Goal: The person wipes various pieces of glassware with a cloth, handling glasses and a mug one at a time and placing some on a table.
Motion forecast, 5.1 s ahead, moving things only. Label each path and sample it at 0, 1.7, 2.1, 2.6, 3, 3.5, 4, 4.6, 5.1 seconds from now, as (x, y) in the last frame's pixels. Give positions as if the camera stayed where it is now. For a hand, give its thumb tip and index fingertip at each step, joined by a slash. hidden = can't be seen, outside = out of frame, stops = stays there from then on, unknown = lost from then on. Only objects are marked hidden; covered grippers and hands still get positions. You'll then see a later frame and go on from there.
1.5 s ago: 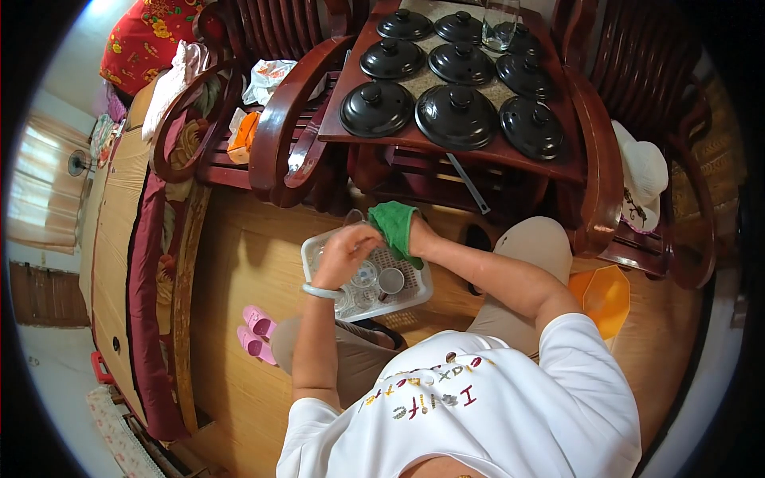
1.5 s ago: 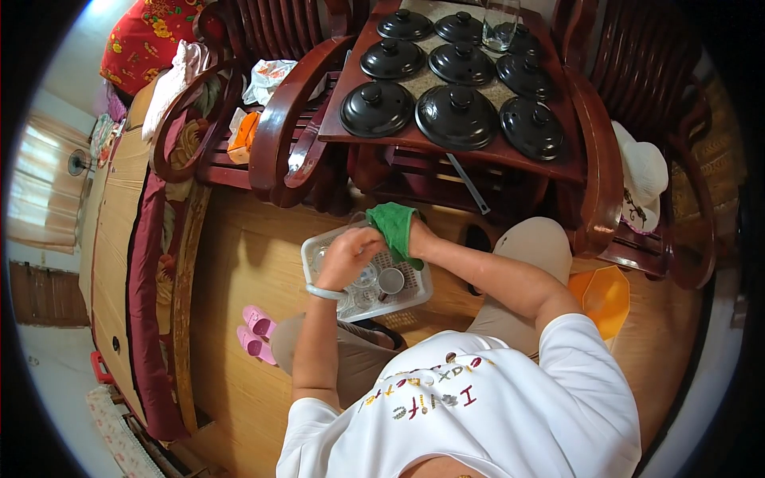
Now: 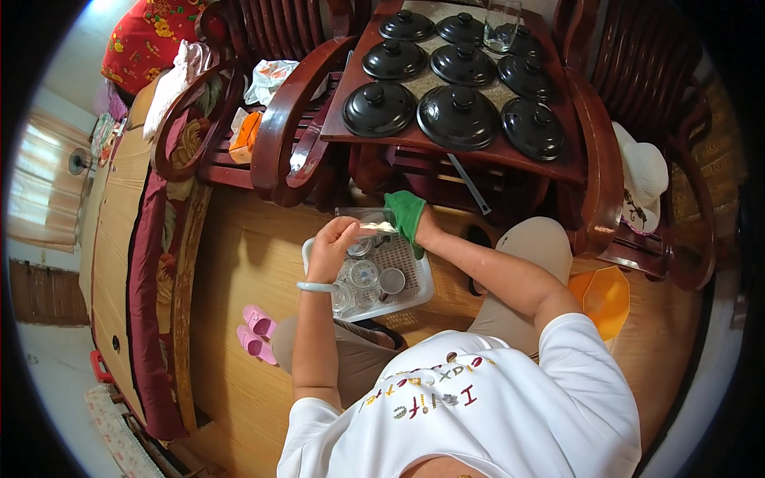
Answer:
green cloth: (406, 215) (365, 266) (363, 277) (359, 280) (364, 276) (365, 274) (399, 242) (417, 199) (418, 208)
clear glass mug: (365, 221) (430, 17) (425, 21) (423, 22) (427, 26) (424, 21) (432, 30) stops
left hand: (355, 225)/(361, 227) (439, 19)/(428, 20) (436, 19)/(423, 20) (443, 16)/(435, 13) (439, 15)/(433, 15) (433, 1)/outside (318, 121)/(316, 118) (368, 263)/(364, 261) (367, 297)/(359, 290)
right hand: (392, 210)/(388, 203) (357, 269)/(354, 268) (366, 280)/(364, 277) (360, 283)/(353, 276) (362, 282)/(358, 277) (369, 273)/(367, 272) (378, 236)/(377, 243) (403, 183)/(396, 187) (411, 180)/(400, 183)

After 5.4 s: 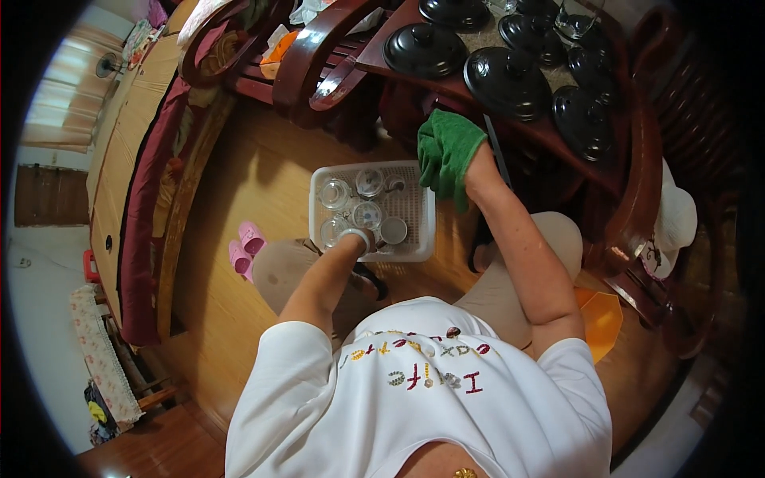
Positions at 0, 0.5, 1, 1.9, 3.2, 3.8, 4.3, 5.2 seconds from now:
green cloth: (446, 152) (440, 163) (434, 159) (426, 169) (428, 182) (425, 162) (411, 176) (424, 178)
clear glass mug: (365, 243) (367, 242) (367, 241) (380, 205) (394, 153) (385, 162) (394, 178) (392, 163)
left hand: (375, 254)/(367, 245) (374, 252)/(365, 246) (365, 247)/(360, 246) (370, 192)/(375, 198) (374, 156)/(381, 165) (378, 161)/(389, 166) (403, 198)/(410, 194) (378, 175)/(384, 169)
right hand: (445, 125)/(432, 127) (434, 134)/(425, 137) (424, 134)/(419, 140) (409, 161)/(406, 159) (421, 146)/(411, 153) (416, 158)/(410, 145) (396, 185)/(398, 171) (413, 154)/(406, 158)

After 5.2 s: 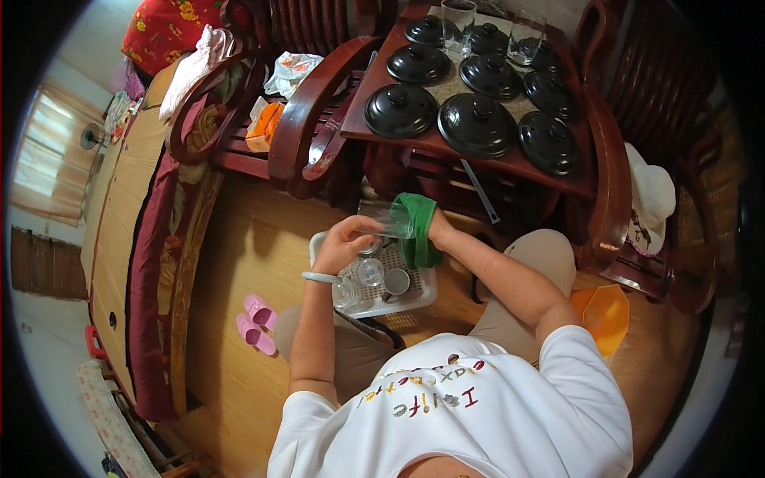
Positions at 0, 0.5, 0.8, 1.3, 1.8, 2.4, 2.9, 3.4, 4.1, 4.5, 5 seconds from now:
green cloth: (416, 227) (405, 222) (408, 234) (417, 236) (425, 209) (428, 212) (403, 225) (415, 242) (419, 222) (410, 220) (399, 229)
clear glass mug: (386, 220) (387, 230) (390, 232) (388, 219) (389, 220) (379, 211) (387, 227) (394, 241) (382, 209) (366, 196) (429, 57)
left hand: (374, 233)/(379, 227) (391, 239)/(396, 235) (397, 250)/(401, 246) (376, 235)/(382, 231) (367, 218)/(378, 231) (355, 211)/(367, 222) (392, 233)/(397, 237) (373, 231)/(378, 241) (358, 211)/(368, 219) (342, 205)/(355, 215) (425, 59)/(409, 65)
right hand: (402, 207)/(396, 212) (395, 228)/(392, 217) (396, 233)/(392, 222) (407, 203)/(400, 214) (411, 200)/(410, 197) (420, 186)/(415, 187) (388, 236)/(389, 219) (396, 217)/(390, 226) (406, 205)/(401, 207) (402, 201)/(395, 202) (391, 210)/(390, 219)

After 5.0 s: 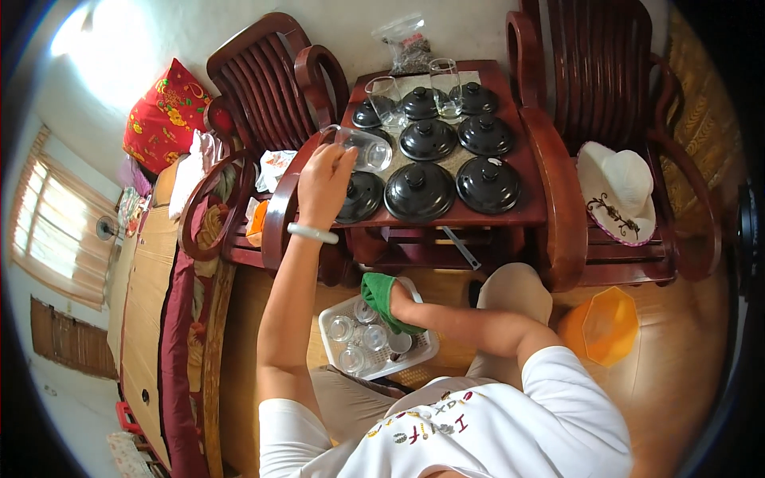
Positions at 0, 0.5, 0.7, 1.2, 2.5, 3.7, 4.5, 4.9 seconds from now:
green cloth: (380, 296) (372, 296) (368, 300) (376, 294) (396, 274) (398, 277) (376, 278) (380, 301)
clear glass mug: (359, 148) (383, 151) (376, 154) (395, 145) (387, 142) stops
left hand: (351, 154)/(343, 161) (390, 140)/(373, 147) (386, 139)/(370, 147) (397, 137)/(384, 141) (327, 295)/(332, 303) (408, 308)/(404, 311) (354, 300)/(359, 300) (370, 307)/(370, 303)
right hand: (371, 281)/(371, 289) (366, 291)/(363, 293) (364, 292)/(362, 296) (364, 292)/(362, 296) (384, 246)/(384, 260) (390, 262)/(386, 268) (367, 281)/(369, 279) (368, 300)/(368, 289)

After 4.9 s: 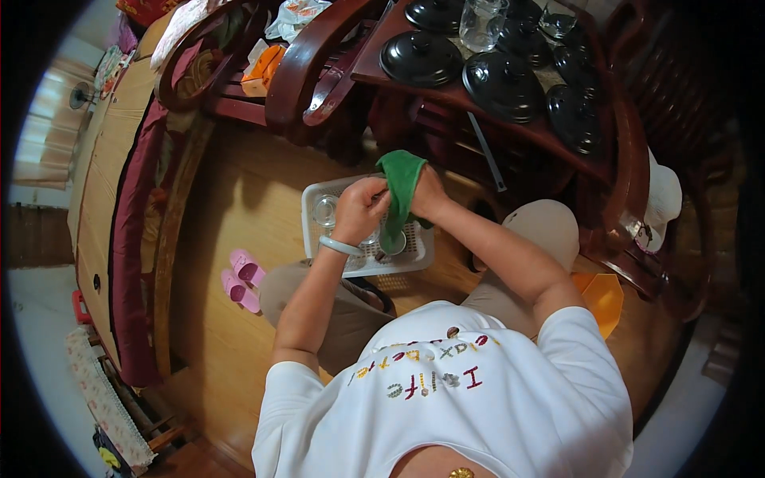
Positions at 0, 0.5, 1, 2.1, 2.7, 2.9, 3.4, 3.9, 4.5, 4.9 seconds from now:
green cloth: (400, 189) (409, 206) (414, 180) (418, 200) (414, 187) (413, 186) (414, 184) (410, 176) (409, 206) (419, 207)
clear glass mug: (385, 201) (383, 190) (387, 183) (381, 178) (385, 178) (383, 175) (382, 171) (378, 170) (389, 201) (392, 199)
left hand: (386, 193)/(387, 189) (363, 183)/(370, 186) (373, 190)/(380, 187) (371, 193)/(379, 188) (390, 191)/(393, 191) (390, 191)/(388, 187) (383, 182)/(384, 184) (377, 180)/(379, 180) (395, 218)/(397, 217) (372, 197)/(381, 204)
right hand: (387, 184)/(390, 171) (393, 166)/(385, 176) (397, 161)/(393, 169) (397, 165)/(394, 173) (403, 164)/(399, 178) (402, 164)/(399, 177) (402, 162)/(396, 169) (400, 163)/(395, 154) (388, 201)/(387, 195) (394, 176)/(386, 184)

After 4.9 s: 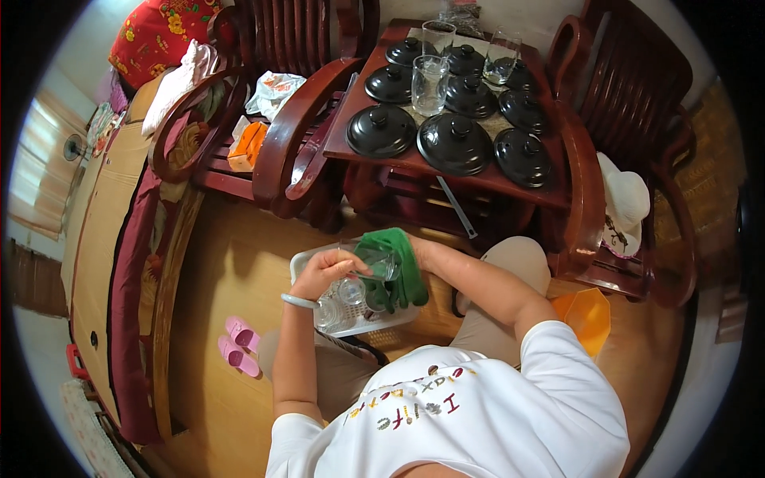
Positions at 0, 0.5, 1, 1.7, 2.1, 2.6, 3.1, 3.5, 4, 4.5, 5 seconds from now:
green cloth: (396, 266) (405, 250) (400, 258) (386, 258) (371, 242) (369, 241) (363, 243) (365, 242) (368, 242) (385, 241) (391, 244)
clear glass mug: (369, 262) (375, 234) (377, 243) (409, 181) (497, 91) (490, 105) (499, 112) (497, 112) (504, 110) (510, 109) (510, 109)
left hand: (352, 262)/(361, 267) (381, 260)/(385, 251) (391, 265)/(391, 255) (389, 209)/(409, 208) (503, 104)/(497, 102) (495, 114)/(485, 110) (506, 112)/(495, 115) (504, 115)/(499, 107) (517, 97)/(511, 88) (385, 67)/(384, 81) (308, 247)/(312, 261)
right hand: (370, 241)/(364, 249) (393, 213)/(389, 221) (403, 219)/(391, 231) (360, 216)/(361, 225) (356, 218)/(358, 227) (356, 216)/(352, 232) (349, 220)/(345, 234) (350, 221)/(348, 234) (353, 223)/(354, 234) (369, 211)/(370, 222) (377, 209)/(376, 221)

